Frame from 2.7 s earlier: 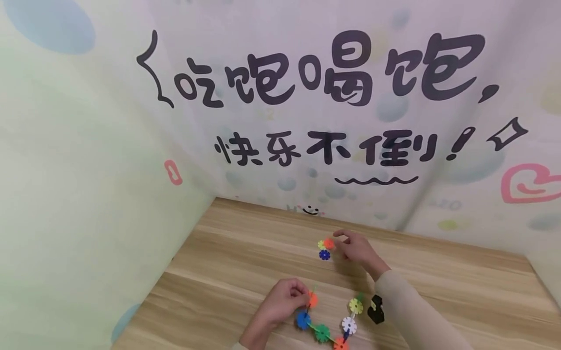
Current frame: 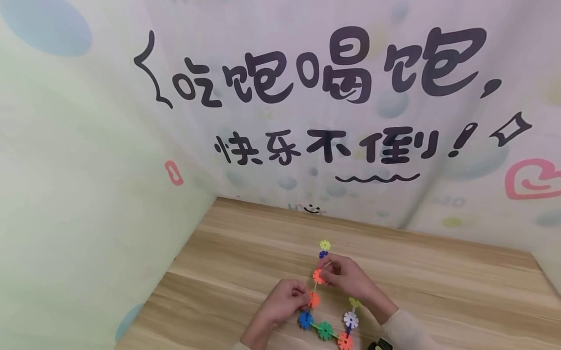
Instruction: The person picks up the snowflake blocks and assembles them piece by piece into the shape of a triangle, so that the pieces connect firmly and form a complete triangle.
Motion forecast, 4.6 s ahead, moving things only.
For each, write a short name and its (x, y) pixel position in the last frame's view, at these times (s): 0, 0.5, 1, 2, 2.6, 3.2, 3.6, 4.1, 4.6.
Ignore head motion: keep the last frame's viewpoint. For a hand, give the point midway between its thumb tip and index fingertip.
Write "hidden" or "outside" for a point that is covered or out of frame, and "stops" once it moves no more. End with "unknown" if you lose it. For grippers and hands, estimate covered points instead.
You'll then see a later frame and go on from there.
orange snowflake block: (319, 276) (317, 278) (317, 281) (318, 284) (314, 288) stops
right hand: (318, 270) (316, 272) (316, 279) (317, 279) (314, 280) (323, 250) (325, 239) (322, 243) (326, 250)

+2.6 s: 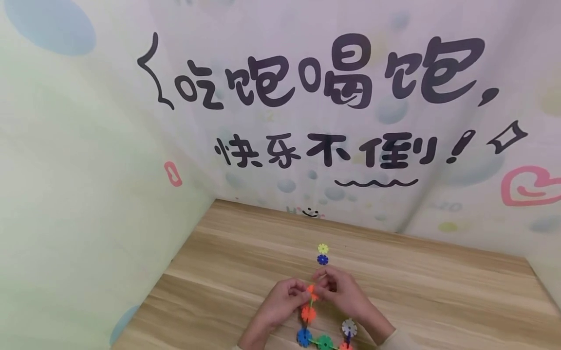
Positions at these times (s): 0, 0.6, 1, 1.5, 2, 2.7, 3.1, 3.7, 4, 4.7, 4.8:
yellow snowflake block: (323, 249) (323, 249) (323, 249) (321, 248) (323, 254) (327, 256) (328, 259) (324, 267) (318, 277) (314, 286) (314, 285)
right hand: (312, 283) (322, 253) (324, 242) (320, 246) (324, 253) (326, 255) (329, 254) (323, 263) (317, 271) (315, 280) (315, 281)

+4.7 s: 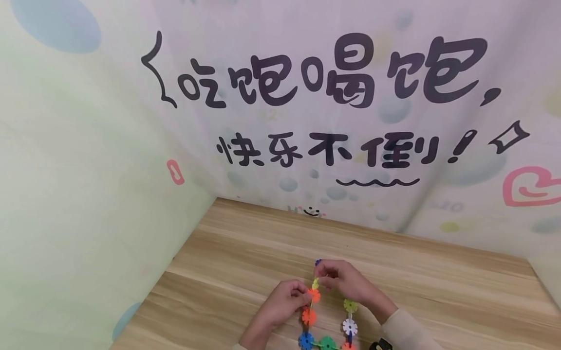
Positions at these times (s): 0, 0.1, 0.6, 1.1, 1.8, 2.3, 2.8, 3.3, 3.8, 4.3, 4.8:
dark blue snowflake block: (317, 262) (317, 262) (317, 262) (317, 262) (317, 262) (320, 264) (320, 262) (326, 266) (319, 270) (316, 271) (316, 275)
right hand: (316, 278) (316, 279) (315, 281) (314, 282) (322, 251) (318, 257) (318, 263) (326, 262) (318, 265) (315, 265) (314, 268)

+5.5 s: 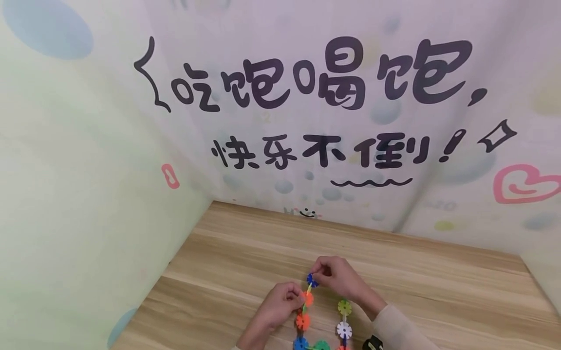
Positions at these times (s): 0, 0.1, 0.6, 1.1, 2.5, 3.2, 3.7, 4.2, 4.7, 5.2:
orange snowflake block: (308, 299) (308, 299) (309, 298) (313, 295) (318, 297) (318, 298) stops
yellow snowflake block: (309, 289) (309, 289) (310, 287) (315, 286) (321, 288) (321, 289) stops
dark blue snowflake block: (312, 279) (312, 280) (312, 276) (318, 276) (323, 278) stops
left hand: (304, 298) (304, 299) (304, 296) (309, 294) (313, 296) (314, 298) (314, 299) (315, 299) (315, 301) (318, 296)
right hand: (311, 275) (311, 276) (334, 270) (356, 296) (333, 299) (331, 299) (331, 299) (332, 299) (332, 289) (332, 295)

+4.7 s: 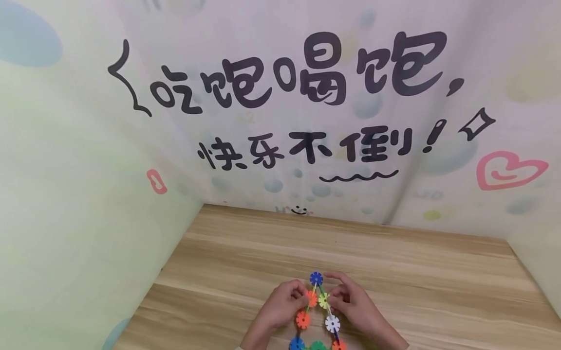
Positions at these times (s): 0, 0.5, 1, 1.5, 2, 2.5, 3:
multicolored snowflake block assembly: (317, 346) (318, 345) (317, 344) (322, 347) (320, 335) (323, 330) (323, 330)
orange snowflake block: (312, 298) (314, 296) (311, 296) (314, 298) (318, 287) stops
yellow snowflake block: (315, 288) (316, 287) (317, 286) (319, 287) (324, 278) stops
dark blue snowflake block: (316, 279) (318, 277) (321, 277) (324, 279) (329, 269) stops
left hand: (308, 298) (311, 293) (316, 270) (319, 278) (320, 271) (317, 269) (314, 272)
right hand: (325, 285) (325, 291) (326, 292) (329, 294) (332, 285) (335, 285) (337, 285)

